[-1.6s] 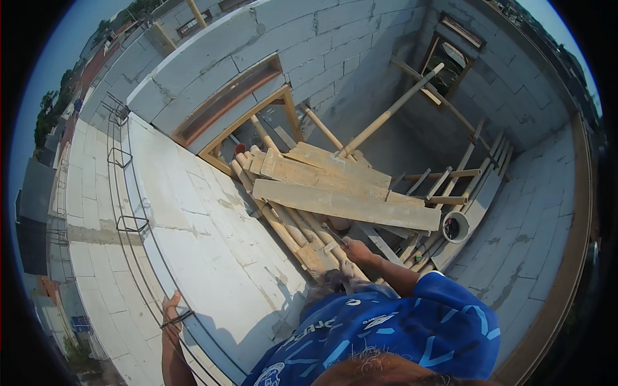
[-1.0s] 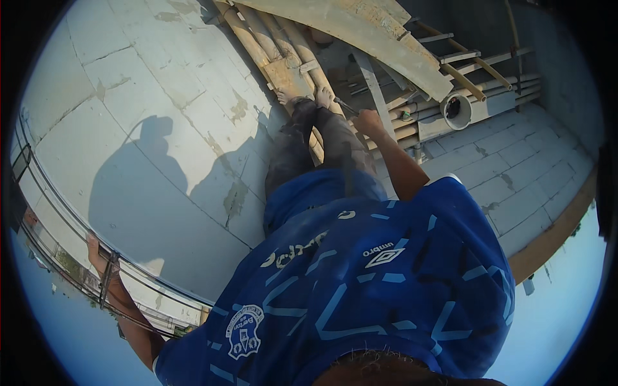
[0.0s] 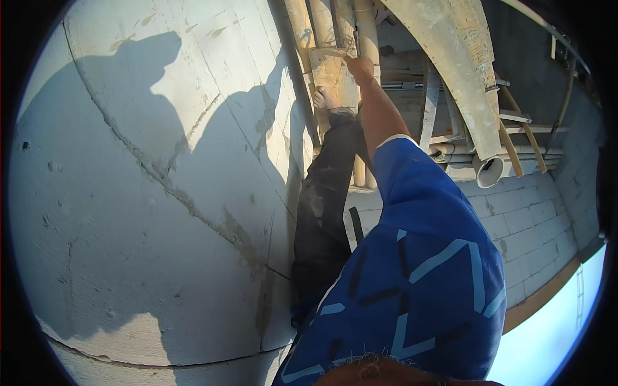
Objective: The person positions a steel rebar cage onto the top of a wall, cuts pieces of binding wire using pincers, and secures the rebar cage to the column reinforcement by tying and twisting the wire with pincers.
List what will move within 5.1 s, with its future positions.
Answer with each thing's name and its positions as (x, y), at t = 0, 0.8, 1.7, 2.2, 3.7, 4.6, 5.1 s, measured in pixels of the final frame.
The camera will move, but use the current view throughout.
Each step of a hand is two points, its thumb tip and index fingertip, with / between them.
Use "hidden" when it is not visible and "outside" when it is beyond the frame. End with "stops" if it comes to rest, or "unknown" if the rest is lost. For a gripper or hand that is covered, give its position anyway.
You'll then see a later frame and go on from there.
red-handled pincers: (353, 56) (353, 56) (373, 66) (516, 165) hidden hidden hidden
tangled bundle of binding wire: (333, 58) (338, 65) (341, 48) (466, 30) hidden hidden hidden
left hand: (106, 342)/(107, 326) (125, 336)/(128, 322) (117, 313)/(122, 290) (122, 383)/(117, 345) unknown
right hand: (345, 57)/(355, 65) (347, 55)/(345, 62) (366, 74)/(369, 79) (502, 177)/(494, 180) unknown

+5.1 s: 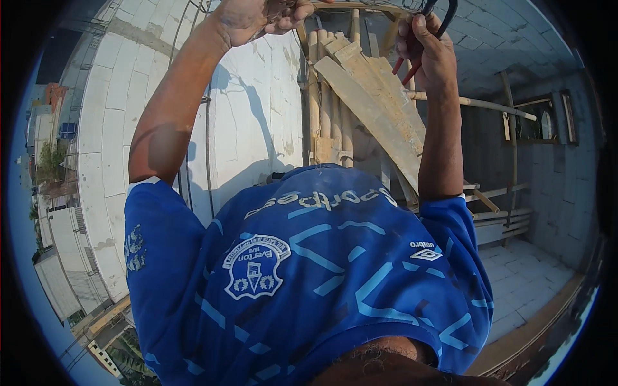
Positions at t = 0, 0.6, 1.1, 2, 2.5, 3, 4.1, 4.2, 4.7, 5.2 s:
red-handled pincers: (430, 29) (418, 28) (449, 51) (498, 109) (484, 118) (484, 124) (420, 276) (418, 277) (409, 277) (409, 274)
tangled bundle of binding wire: (406, 8) outside (454, 21) (488, 72) (500, 97) (505, 104) (423, 268) (421, 268) (413, 264) (410, 262)
single strand of binding wire: (303, 13) (336, 31) (388, 33) (426, 121) (417, 91) (365, 67) hidden hidden hidden hidden
left hand: outside/(331, 4) (342, 19)/(356, 32) (365, 20)/(390, 26) (433, 95)/(441, 88) (419, 75)/(425, 76) (373, 27)/(376, 28) (293, 104)/(292, 105) (281, 115)/(280, 118) (271, 124)/(269, 126) (273, 125)/(270, 128)
right hand: (420, 22)/(410, 26) (415, 21)/(401, 19) (461, 35)/(450, 37) (519, 106)/(520, 95) (497, 105)/(490, 106) (499, 115)/(492, 116) (426, 270)/(423, 270) (424, 271)/(421, 272) (413, 269)/(410, 271) (413, 267)/(410, 268)

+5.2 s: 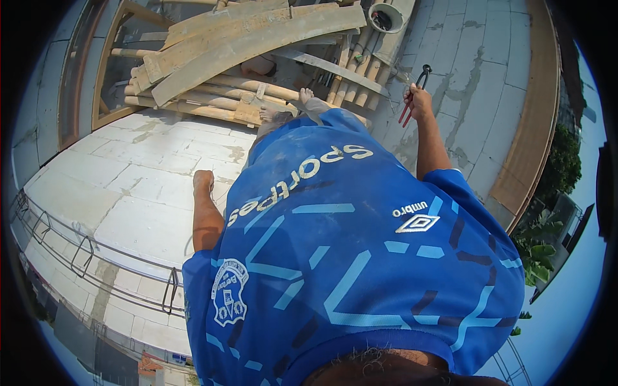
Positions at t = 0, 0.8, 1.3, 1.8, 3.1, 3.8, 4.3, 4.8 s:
red-handled pincers: (417, 92) (406, 82) (405, 69) (370, 51) (218, 42) (215, 44) (234, 49) (241, 73)
tangled bundle of binding wire: (405, 85) (391, 80) (390, 71) (352, 55) (198, 51) (205, 59) stops
left hand: (209, 173)/(210, 176) (211, 176)/(211, 178) (219, 173)/(219, 176) (271, 151)/(272, 155) (276, 151)/(279, 150) (273, 151)/(277, 148) (274, 150)/(277, 149) (193, 111)/(194, 110)
right hand: (411, 83)/(411, 88) (399, 75)/(400, 79) (397, 64)/(398, 69) (360, 50)/(366, 57) (211, 44)/(214, 46) (221, 49)/(223, 46) (229, 54)/(235, 56) (241, 90)/(248, 86)

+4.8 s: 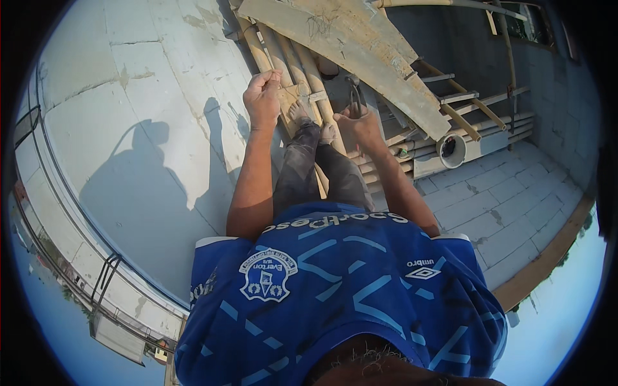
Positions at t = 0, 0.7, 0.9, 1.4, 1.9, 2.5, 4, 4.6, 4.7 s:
red-handled pincers: (355, 104) (468, 200) (484, 227) (524, 265) (531, 302) (533, 278) (566, 252) (539, 308) (529, 309)
single strand of binding wire: hidden (359, 127) (423, 214) (484, 281) (479, 310) (480, 366) (525, 341) (515, 325) (505, 327)
left hand: (276, 76)/(278, 74) (280, 54)/(300, 31) (331, 105)/(352, 52) (370, 363)/(399, 301) (306, 353)/(275, 285) outside unknown
right hand: (337, 117)/(345, 120) (437, 219)/(442, 202) (469, 235)/(463, 218) (527, 269)/(530, 253) (530, 310)/(538, 291) (560, 269)/(559, 267) (585, 245)/(583, 237) (517, 324)/(535, 307) (509, 322)/(522, 309)

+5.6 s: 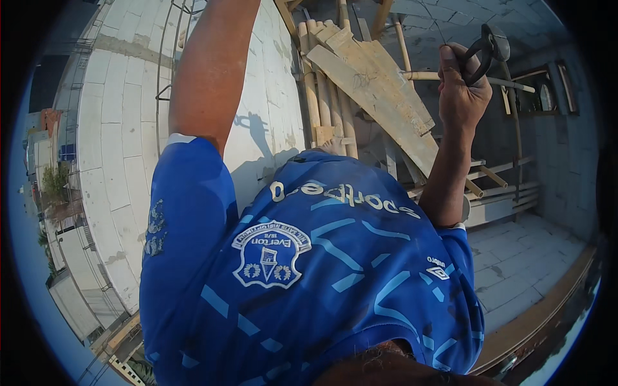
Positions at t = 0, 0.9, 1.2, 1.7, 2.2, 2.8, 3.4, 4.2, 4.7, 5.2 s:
red-handled pincers: (475, 63) (452, 71) (452, 58) (464, 62) (445, 33) outside outside outside outside outside
single strand of binding wire: (436, 29) (426, 53) (425, 37) (441, 37) (423, 14) hidden hidden hidden outside outside
left hand: outside (185, 2)/(182, 10) (178, 8)/(174, 17) (177, 10)/(176, 16) (179, 10)/(176, 18) (185, 14)/(178, 20) (184, 21)/(173, 24) outside outside outside
right hand: (444, 51)/(442, 46) (433, 65)/(431, 65) (432, 52)/(430, 52) (447, 54)/(444, 55) (428, 25)/(426, 26) outside outside outside outside outside

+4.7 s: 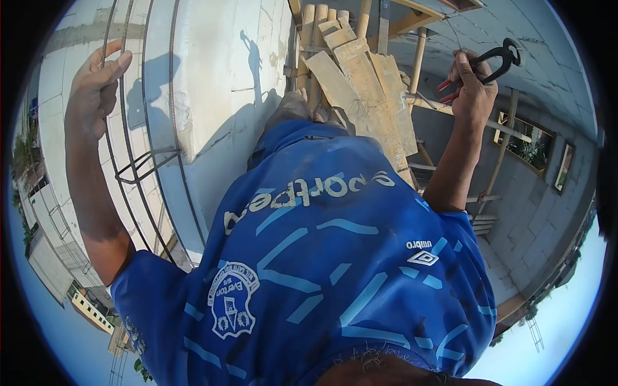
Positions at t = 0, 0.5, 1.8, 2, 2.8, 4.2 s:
red-handled pincers: (480, 71) (475, 60) hidden hidden hidden hidden
long steel rebar cage: (143, 101) (143, 101) (143, 101) outside outside (149, 12)

